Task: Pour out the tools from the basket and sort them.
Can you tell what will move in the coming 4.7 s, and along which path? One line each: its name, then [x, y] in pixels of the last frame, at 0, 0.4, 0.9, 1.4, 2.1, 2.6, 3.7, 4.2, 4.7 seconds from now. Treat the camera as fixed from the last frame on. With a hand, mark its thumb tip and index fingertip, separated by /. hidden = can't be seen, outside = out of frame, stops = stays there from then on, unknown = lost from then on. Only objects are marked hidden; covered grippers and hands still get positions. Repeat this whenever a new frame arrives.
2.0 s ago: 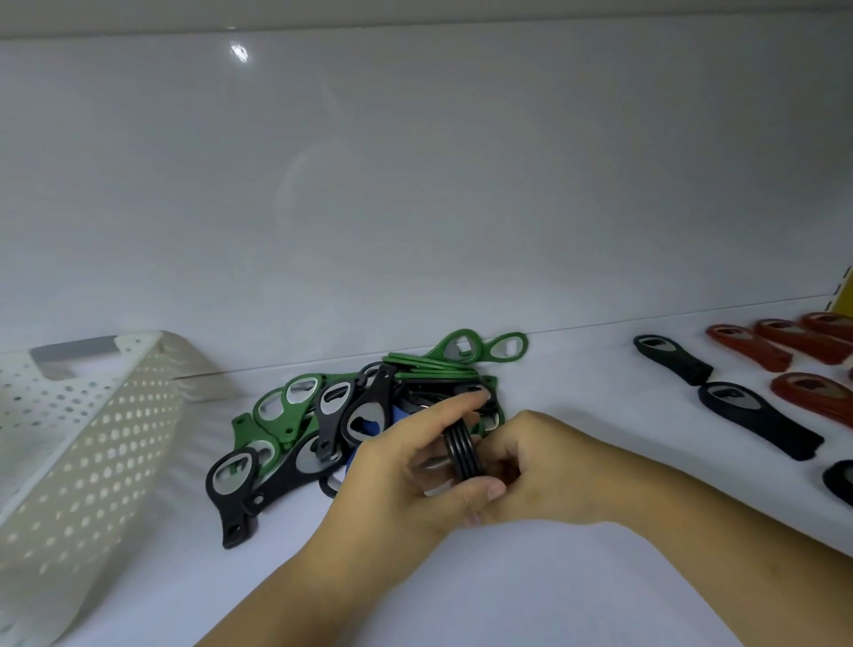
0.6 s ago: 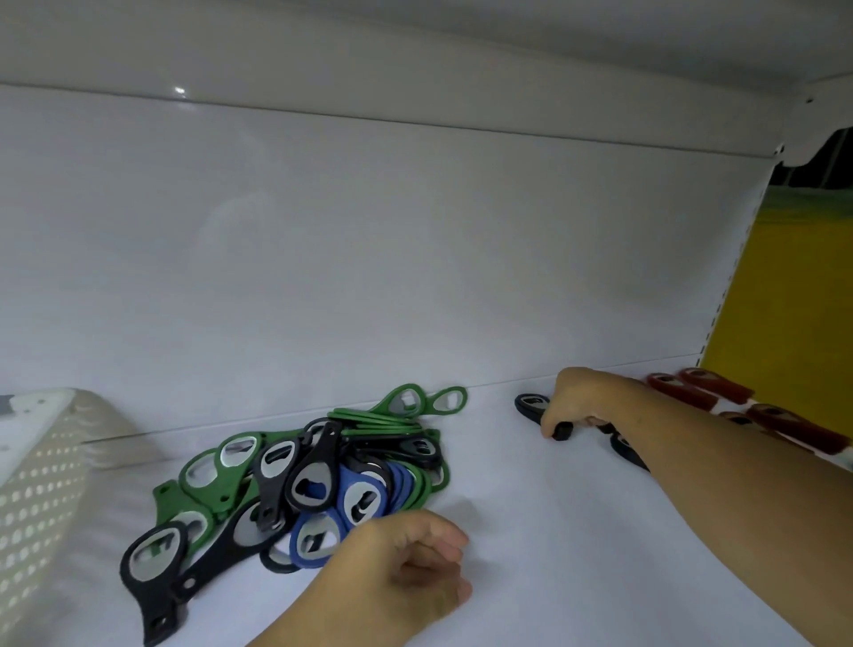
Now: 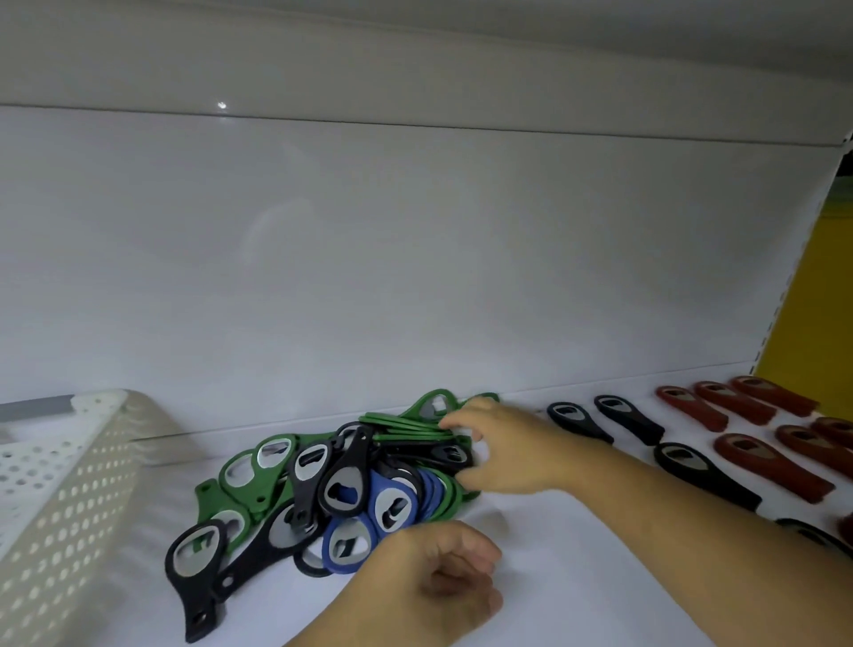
stack of black bottle openers: [429, 454] [428, 446] [446, 419] [398, 577] [226, 485] [245, 494] [319, 535] [309, 511] [422, 535]
left hand: [503, 596]/[511, 566] [499, 576]/[508, 555] [488, 570]/[501, 556] [448, 509]/[472, 542] [244, 413]/[250, 424] [229, 426]/[272, 416] [336, 432]/[383, 464] [351, 453]/[323, 438] [497, 512]/[457, 495]
right hand: [452, 475]/[435, 418] [447, 451]/[440, 428] [458, 429]/[459, 427] [427, 533]/[417, 512] [442, 473]/[425, 471] [350, 504]/[335, 478] [341, 447]/[332, 474] [367, 532]/[365, 537] [413, 624]/[415, 582]

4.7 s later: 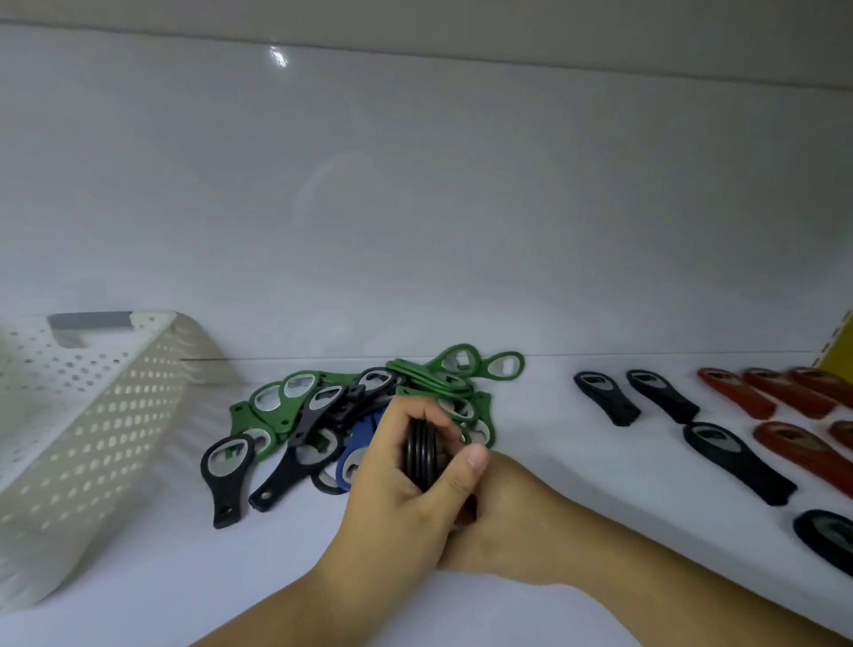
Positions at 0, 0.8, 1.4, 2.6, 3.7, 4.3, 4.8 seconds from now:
stack of black bottle openers: [424, 456] [461, 471] [429, 443] [649, 452] stops
stack of black bottle openers: hidden hidden hidden hidden [380, 342] [368, 356] [388, 367]
left hand: [500, 446]/[463, 428] [488, 509]/[500, 422] [447, 436]/[436, 371] [342, 392]/[358, 392] [262, 349]/[266, 321] [289, 319]/[362, 326] [255, 357]/[274, 335]
right hand: [411, 540]/[419, 508] [444, 534]/[476, 540] [438, 510]/[473, 530] [506, 420]/[517, 426] [392, 340]/[388, 318] [374, 339]/[353, 326] [383, 352]/[370, 347]

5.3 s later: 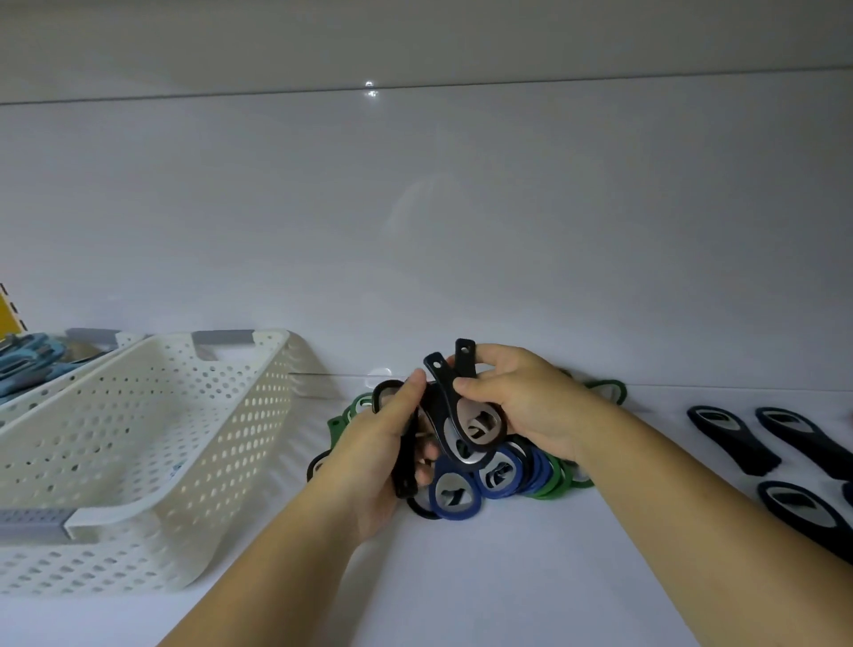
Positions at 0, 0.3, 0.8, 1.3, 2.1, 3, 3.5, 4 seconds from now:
stack of black bottle openers: [461, 407] [486, 384] [475, 388] [462, 401] [400, 442] [514, 465] [556, 499] [568, 505]
left hand: [433, 372]/[447, 405] [422, 397]/[427, 418] [449, 431]/[454, 421] [439, 420]/[457, 392] [374, 371]/[433, 386] [558, 456]/[549, 442] [618, 536]/[601, 456] [606, 562]/[609, 456]
right hand: [453, 382]/[438, 369] [489, 344]/[480, 340] [478, 364]/[463, 359] [459, 365]/[453, 361] [394, 446]/[388, 416] [494, 566]/[505, 541] [541, 557]/[570, 554] [532, 578]/[562, 557]

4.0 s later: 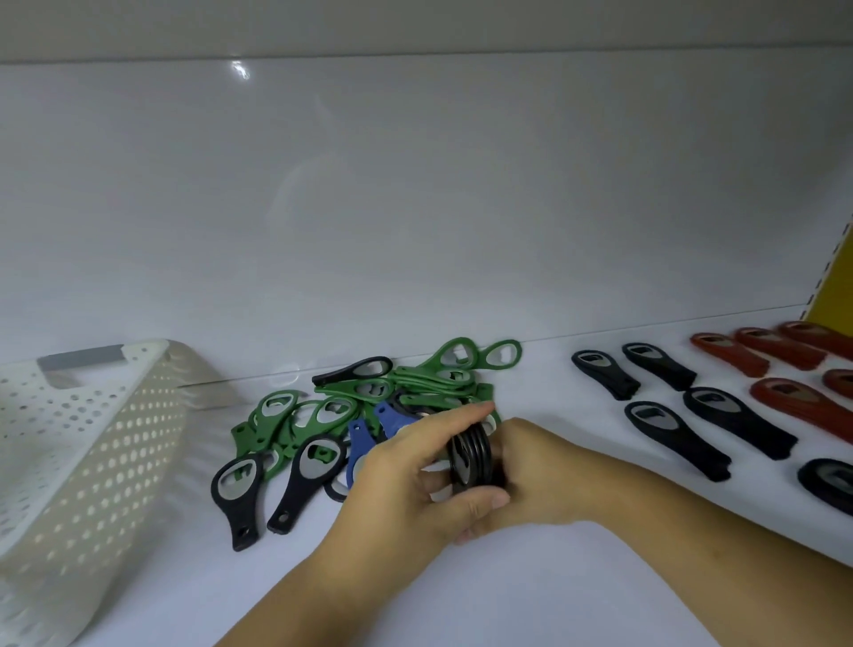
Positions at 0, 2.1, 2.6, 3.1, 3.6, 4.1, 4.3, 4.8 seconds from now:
stack of black bottle openers: [472, 456] hidden [723, 505] stops
stack of black bottle openers: hidden hidden [318, 459] [301, 431] [288, 403] [286, 412] [288, 428] [363, 470]
left hand: [506, 497]/[497, 404] [357, 425]/[357, 410] [343, 469]/[316, 427] [303, 416]/[305, 438] [299, 409]/[312, 402] [298, 400]/[313, 399] [295, 382]/[329, 391] [394, 410]/[441, 455]
right hand: [448, 531]/[474, 505] [529, 453]/[564, 479] [425, 417]/[427, 414] [392, 468]/[412, 422] [391, 451]/[391, 411] [404, 440]/[403, 422] [435, 403]/[429, 387] [408, 411]/[395, 390]

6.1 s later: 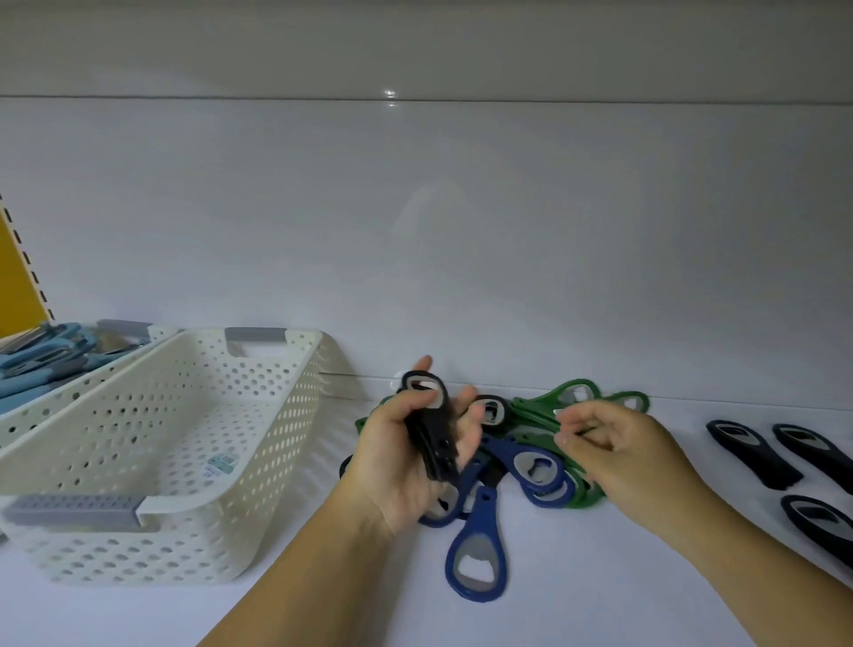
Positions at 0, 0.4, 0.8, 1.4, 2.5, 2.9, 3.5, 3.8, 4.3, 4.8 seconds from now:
stack of black bottle openers: [431, 424] [393, 424] [408, 436] [530, 484] [698, 602] [716, 472] [690, 448] stops
black bottle openers: [363, 481] [363, 481] [363, 481] [363, 481] [363, 481] [363, 481] [363, 481] [363, 481] [382, 479] [357, 433]
bunch of blue bottle openers: [536, 471] [536, 471] [536, 471] [536, 471] [536, 471] [536, 471] [536, 471] [523, 462] [513, 471] [501, 467]
left hand: [447, 385]/[447, 348] [380, 371]/[401, 367] [405, 379]/[431, 381] [564, 451]/[558, 417] [739, 646]/[754, 554] [678, 625]/[699, 602] [648, 576]/[667, 571] [477, 416]/[484, 413] [397, 482]/[394, 445] [367, 457]/[373, 401]
right hand: [553, 434]/[551, 422] [507, 414]/[471, 388] [496, 356]/[481, 357] [582, 530]/[589, 534] outside [710, 499]/[751, 488] [658, 417]/[711, 431] [510, 471]/[482, 451] [475, 482]/[476, 455] [465, 461]/[479, 455]

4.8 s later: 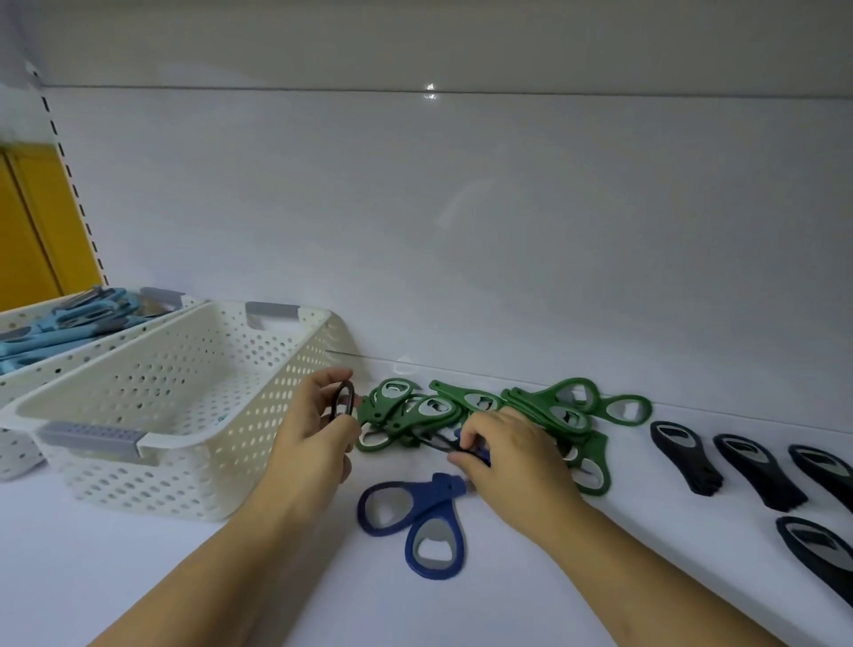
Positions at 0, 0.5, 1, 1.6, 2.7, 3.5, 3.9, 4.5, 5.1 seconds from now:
black bottle openers: [343, 404] [431, 406] [360, 412] [379, 420] [437, 441] [714, 558] [755, 557] stops
bunch of blue bottle openers: [473, 450] [466, 453] [455, 460] [455, 460] [455, 460] [455, 460] [455, 460] [446, 470] [503, 471]
blue bottle opener: [436, 534] [436, 534] [436, 534] [436, 534] [436, 534] [436, 534] [436, 534] [412, 540] [438, 497]
pile of green bottle openers: [493, 414] [493, 414] [499, 408] [469, 407] [458, 419] stops
left hand: [351, 427]/[360, 376] [460, 392]/[447, 394] [390, 379]/[378, 359] [387, 360]/[394, 365] [458, 382]/[455, 399] [538, 517]/[544, 494] [461, 421]/[473, 435] [439, 562]/[466, 449] [450, 517]/[439, 476]
right hand: [448, 443]/[462, 440] [435, 441]/[452, 442] [482, 454]/[514, 408] [461, 469]/[471, 414] [433, 495]/[495, 512] [730, 599]/[815, 631] [709, 506]/[809, 559] [436, 479]/[475, 456] [496, 480]/[511, 461]

